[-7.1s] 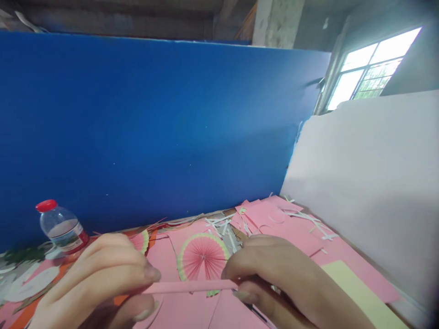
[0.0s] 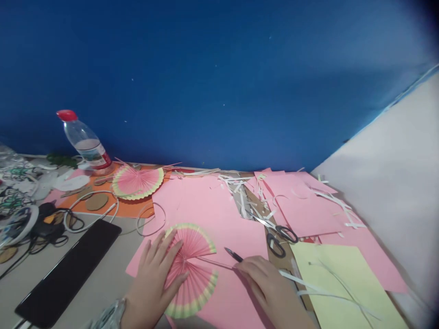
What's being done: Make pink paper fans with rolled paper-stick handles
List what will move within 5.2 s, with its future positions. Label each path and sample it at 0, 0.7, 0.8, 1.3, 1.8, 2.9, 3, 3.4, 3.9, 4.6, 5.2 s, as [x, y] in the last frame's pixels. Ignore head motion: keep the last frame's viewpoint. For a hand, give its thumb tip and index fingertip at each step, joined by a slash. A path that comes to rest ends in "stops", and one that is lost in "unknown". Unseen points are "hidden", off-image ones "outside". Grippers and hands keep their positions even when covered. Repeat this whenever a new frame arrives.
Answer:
rolled pink paper stick: [216, 263] [213, 265] [213, 265] [213, 266] [214, 267] [201, 263] [200, 263] [200, 266] [200, 268] stops
left hand: [181, 269]/[183, 243] [181, 270]/[185, 254] [181, 269]/[186, 254] [183, 266]/[186, 257] [184, 266]/[190, 259] [185, 265]/[192, 259] [186, 265]/[192, 259] [186, 266]/[191, 256] [186, 266]/[191, 257] [186, 266]/[191, 256] [186, 264]/[192, 260]
right hand: [247, 273]/[234, 271] [237, 270]/[228, 270] [236, 271]/[226, 270] [234, 272]/[225, 271] [234, 271]/[225, 273] [211, 266]/[206, 271] [210, 267]/[205, 272] [208, 266]/[203, 274] [210, 272]/[202, 280] [209, 275]/[203, 282] [208, 276]/[201, 281]

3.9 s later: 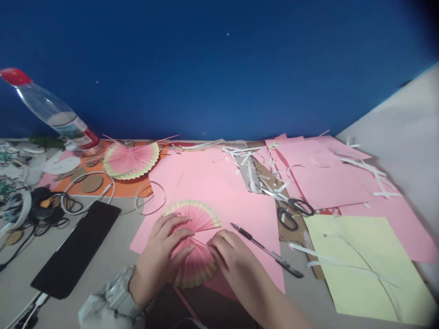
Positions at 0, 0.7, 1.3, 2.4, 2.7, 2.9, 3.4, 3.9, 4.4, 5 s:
rolled pink paper stick: [204, 244] [205, 246] [204, 246] [202, 248] [202, 248] [202, 247] [204, 248] [207, 250] [209, 252] [217, 257]
right hand: [215, 248]/[207, 255] [214, 250]/[207, 257] [212, 251]/[206, 255] [208, 262]/[210, 262] [209, 258]/[211, 264] [207, 252]/[209, 260] [198, 246]/[196, 245] [202, 246]/[198, 250] [219, 252]/[216, 262] [230, 262]/[226, 271]

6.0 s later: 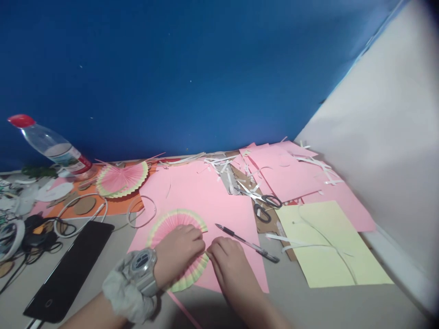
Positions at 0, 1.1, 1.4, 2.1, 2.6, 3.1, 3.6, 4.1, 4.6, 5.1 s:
pink pleated paper fan with yellow rim: [178, 245] [180, 238] [178, 238] [177, 237] [178, 238] [180, 237] [181, 239] [179, 240] [179, 243] [181, 255]
rolled pink paper stick: [207, 253] [203, 247] [194, 243] [184, 239] [202, 251] [208, 253] [210, 250] [209, 252] [210, 252] [207, 255]
left hand: [203, 249]/[199, 252] [181, 253]/[182, 225] [180, 252]/[179, 222] [180, 251]/[178, 222] [180, 250]/[178, 220] [177, 250]/[181, 227] [182, 256]/[192, 237] [185, 255]/[197, 239] [194, 244]/[200, 243] [204, 248]/[206, 249]
right hand: [212, 253]/[209, 258] [207, 256]/[203, 239] [195, 268]/[194, 240] [182, 265]/[181, 239] [213, 274]/[209, 252] [221, 256]/[214, 257] [219, 252]/[217, 255] [218, 254]/[216, 257] [219, 254]/[217, 258] [215, 260]/[213, 261]

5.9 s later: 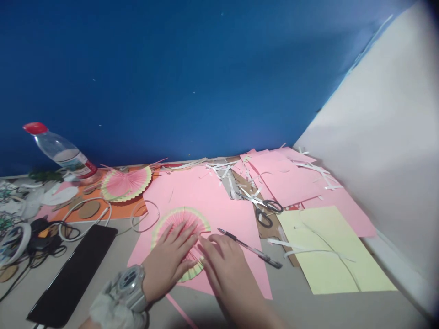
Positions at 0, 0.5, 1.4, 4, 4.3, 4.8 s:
pink pleated paper fan with yellow rim: [180, 242] [175, 241] [169, 237] stops
rolled pink paper stick: [200, 250] [197, 250] [214, 256] hidden hidden hidden
rolled pink paper stick: [180, 311] [180, 311] [178, 300] [172, 200] [185, 201] [204, 201]
left hand: [194, 261]/[201, 234] [189, 256]/[197, 231] [146, 268]/[153, 239] [103, 206]/[105, 185] [114, 202]/[121, 174] [153, 190]/[154, 182]
right hand: [208, 258]/[199, 241] [205, 269]/[201, 257] [189, 306]/[190, 301] [247, 186]/[215, 170] [255, 193]/[220, 176] [257, 197]/[224, 187]

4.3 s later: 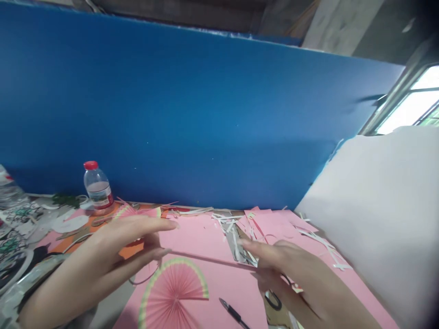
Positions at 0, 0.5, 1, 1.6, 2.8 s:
rolled pink paper stick: [211, 260] [218, 261] [229, 242] [263, 185] [324, 180]
white double-sided tape strip: hidden hidden [169, 214] [211, 242] [221, 228]
left hand: [156, 248]/[169, 226] [162, 234]/[164, 225] [169, 218]/[171, 211] [211, 252]/[218, 232] [215, 259]/[229, 241]
right hand: [265, 264]/[242, 245] [266, 266]/[238, 250] [273, 255]/[245, 237] [257, 265]/[250, 217] [238, 251]/[229, 230]

